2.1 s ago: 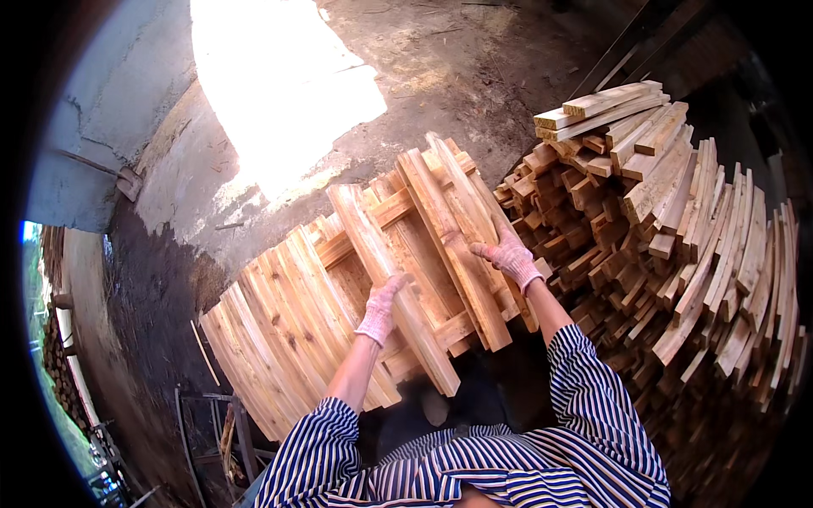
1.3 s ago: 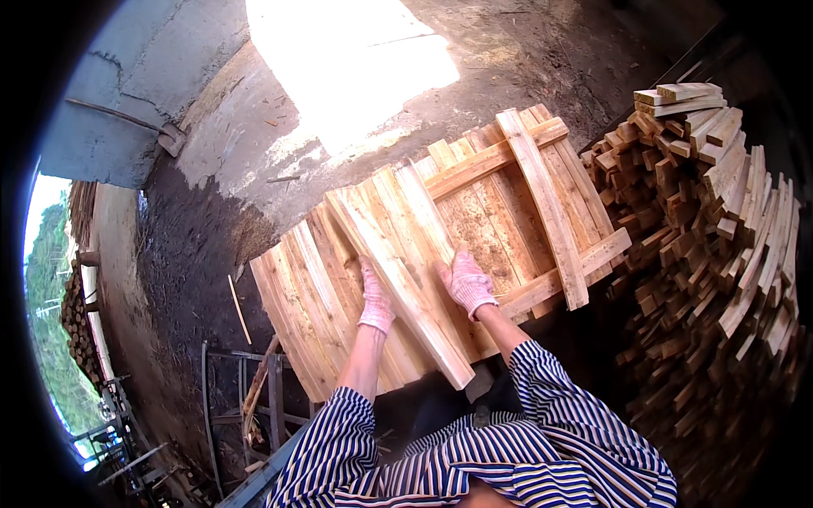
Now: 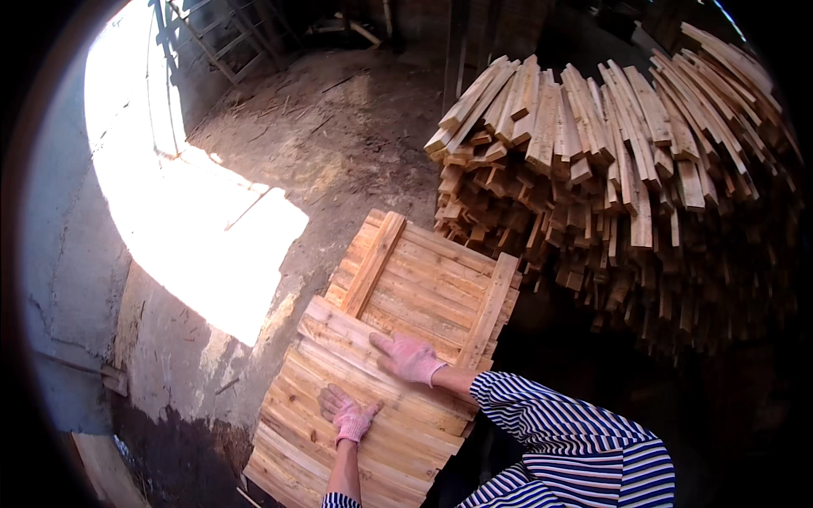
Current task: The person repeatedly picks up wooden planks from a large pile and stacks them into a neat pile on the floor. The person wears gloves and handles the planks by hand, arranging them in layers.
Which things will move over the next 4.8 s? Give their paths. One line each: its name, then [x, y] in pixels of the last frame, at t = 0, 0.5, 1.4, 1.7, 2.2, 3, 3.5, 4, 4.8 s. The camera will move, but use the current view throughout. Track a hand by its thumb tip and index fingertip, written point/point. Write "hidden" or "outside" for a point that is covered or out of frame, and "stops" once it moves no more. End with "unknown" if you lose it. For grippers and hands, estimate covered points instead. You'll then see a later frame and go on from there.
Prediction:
narrow pale wooden plank: [389, 348] [408, 340] hidden hidden hidden hidden hidden hidden hidden
small bunch of wooden planks: hidden [561, 116] [553, 108] [557, 156] [458, 199] [410, 365] [391, 317] [417, 321] [417, 321]
left hand: [383, 404]/[329, 387] [389, 384]/[345, 376] [546, 127]/[536, 133] [541, 168]/[529, 168] [490, 226]/[464, 192] [358, 350]/[387, 341] [395, 326]/[377, 330] [401, 331]/[367, 338] [571, 165]/[544, 158]
right hand: [383, 362]/[377, 337] [511, 287]/[524, 258] [570, 143]/[569, 145] [569, 188]/[557, 181] [475, 261]/[471, 209] [427, 324]/[418, 294] [411, 335]/[402, 305] [423, 306]/[428, 276] [584, 145]/[599, 118]

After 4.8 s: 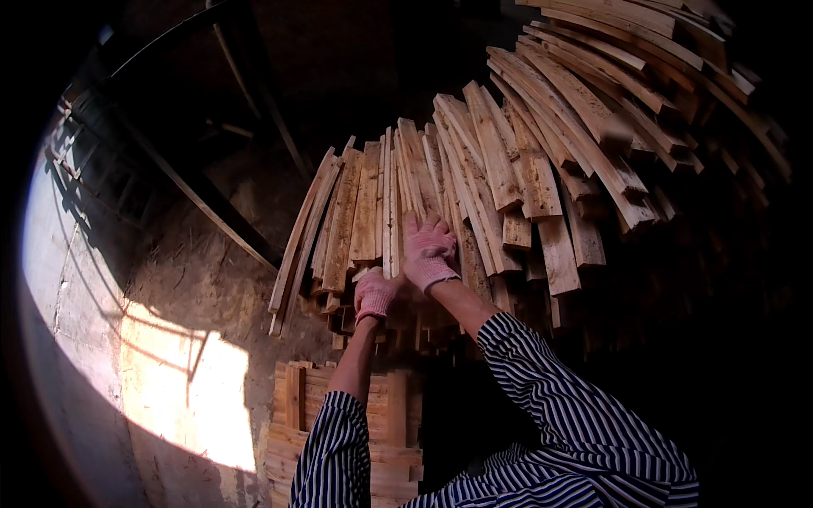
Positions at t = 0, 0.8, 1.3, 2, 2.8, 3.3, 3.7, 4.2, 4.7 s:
bunch of broad wooden planks: [399, 210] [414, 351] [321, 384] [268, 429] [329, 468] [336, 443] [352, 431] hidden hidden
bunch of slim wooden planks: hidden [292, 254] [292, 254] [292, 254] [292, 254] [292, 254] [311, 229] [291, 328] [297, 395]
left hand: [406, 274]/[379, 275] [368, 318]/[420, 307] [334, 422]/[318, 384] [266, 427]/[277, 411] [318, 464]/[332, 453] [305, 413]/[279, 413] [290, 281]/[282, 282] [306, 409]/[297, 399] [316, 427]/[298, 397]
right hand: [410, 249]/[418, 205] [451, 449]/[439, 396] [373, 457]/[368, 414] [315, 437]/[294, 396] [347, 474]/[326, 448] [337, 448]/[326, 428] [325, 337]/[305, 316] [312, 374]/[307, 369] [324, 461]/[319, 427]

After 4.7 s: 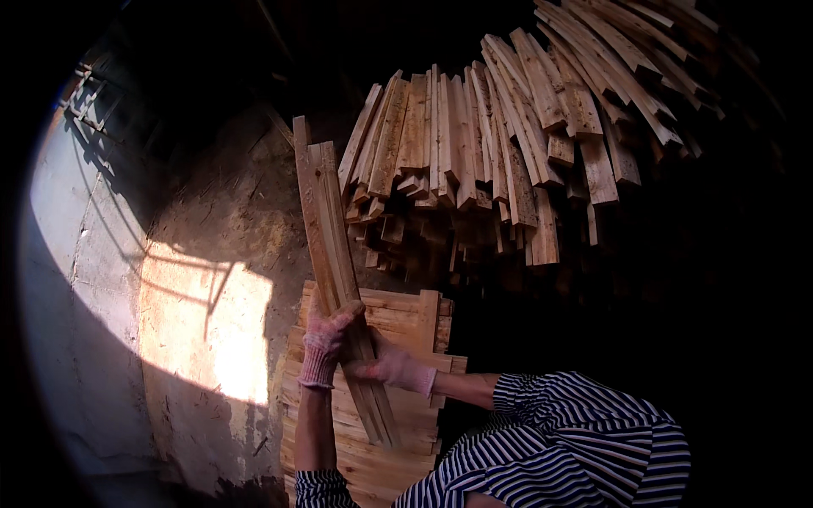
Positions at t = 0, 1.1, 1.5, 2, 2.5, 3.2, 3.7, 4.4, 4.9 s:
bunch of slim wooden planks: [338, 286] [320, 362] [322, 350] [351, 373] [272, 485] outside outside outside outside
long yellowish wooden plank: hidden [450, 122] [465, 201] [395, 317] [243, 438] [265, 499] outside [303, 468] [303, 466]
left hand: [354, 317]/[336, 292] [358, 379]/[328, 360] [323, 352]/[327, 338] [331, 364]/[335, 350] [311, 474]/[313, 455] outside/[305, 503] outside outside outside/[398, 502]
right hand: [354, 362]/[352, 328] [465, 112]/[470, 115] [512, 229]/[492, 230] [468, 432]/[463, 369] [358, 483]/[323, 443] [348, 504]/[311, 485] outside/[333, 500] [312, 459]/[292, 457] [393, 500]/[367, 505]

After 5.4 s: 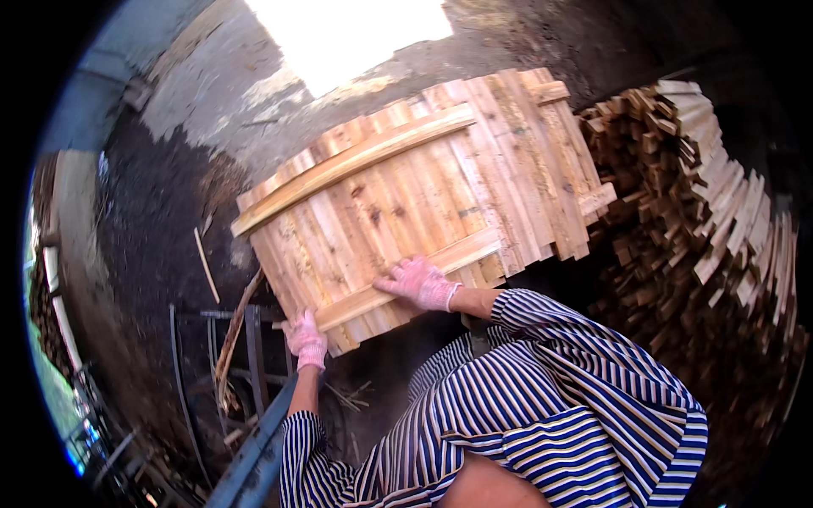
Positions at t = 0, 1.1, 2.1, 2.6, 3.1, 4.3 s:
bunch of slim wooden planks: [396, 287] [475, 280] stops
bunch of thick wooden planks: hidden hidden [715, 179] [727, 206] [710, 189] [531, 111]
left hand: [316, 333]/[308, 308] [543, 192]/[545, 164] [645, 192]/[641, 179] [740, 218]/[734, 215] [742, 208]/[736, 208] [577, 145]/[577, 123]
right hand: [406, 287]/[381, 280] [592, 276]/[561, 277] [654, 282]/[640, 276] [718, 239]/[706, 229] [725, 207]/[721, 217] [600, 143]/[605, 109]

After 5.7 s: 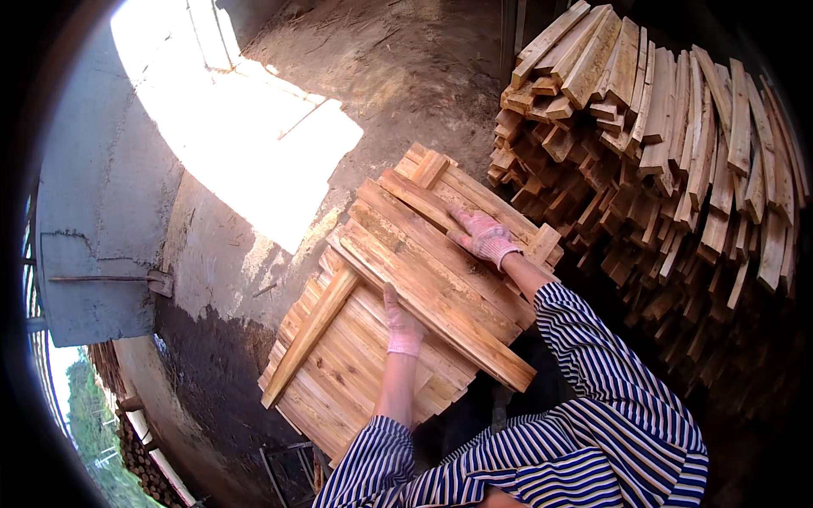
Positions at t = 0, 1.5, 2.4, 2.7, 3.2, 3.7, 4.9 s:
long tan wooden plank: [429, 311] [598, 124] [525, 234] [485, 189] [490, 209] [486, 214] [482, 210]
left hand: [382, 289]/[403, 275] [533, 109]/[509, 95] [515, 181]/[514, 190] [487, 250]/[435, 232] [478, 253]/[429, 227] [468, 181]/[458, 176] [540, 166]/[531, 157]
right hand: [445, 244]/[444, 211] [582, 178]/[600, 145] [543, 283]/[557, 225] [509, 222]/[510, 186] [502, 228]/[483, 199] [593, 266]/[585, 265] [578, 262]/[592, 252]

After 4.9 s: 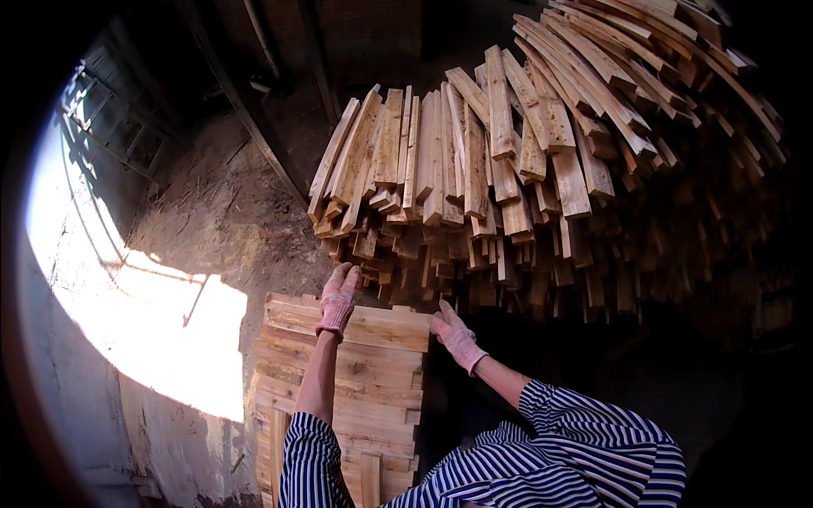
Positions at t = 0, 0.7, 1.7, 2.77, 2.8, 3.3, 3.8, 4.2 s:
bunch of pale wooden planks: [431, 155] [421, 148] [427, 245] [422, 251] [415, 258] [217, 377] [230, 439] outside
smooth pale wooden plank: hidden hidden hidden hidden hidden [230, 314] [228, 407] [297, 440]
left hand: [362, 269]/[357, 264] [419, 201]/[397, 186] [396, 215]/[381, 198] [426, 369]/[391, 334] [427, 381]/[391, 346] [286, 432]/[239, 408] [284, 447]/[267, 434] outside
right hand: [433, 318]/[447, 302] [402, 228]/[413, 214] [422, 323]/[408, 320] [428, 305]/[414, 302] [426, 314]/[413, 311] [315, 437]/[286, 419] [304, 449]/[274, 414] [316, 424]/[294, 418]

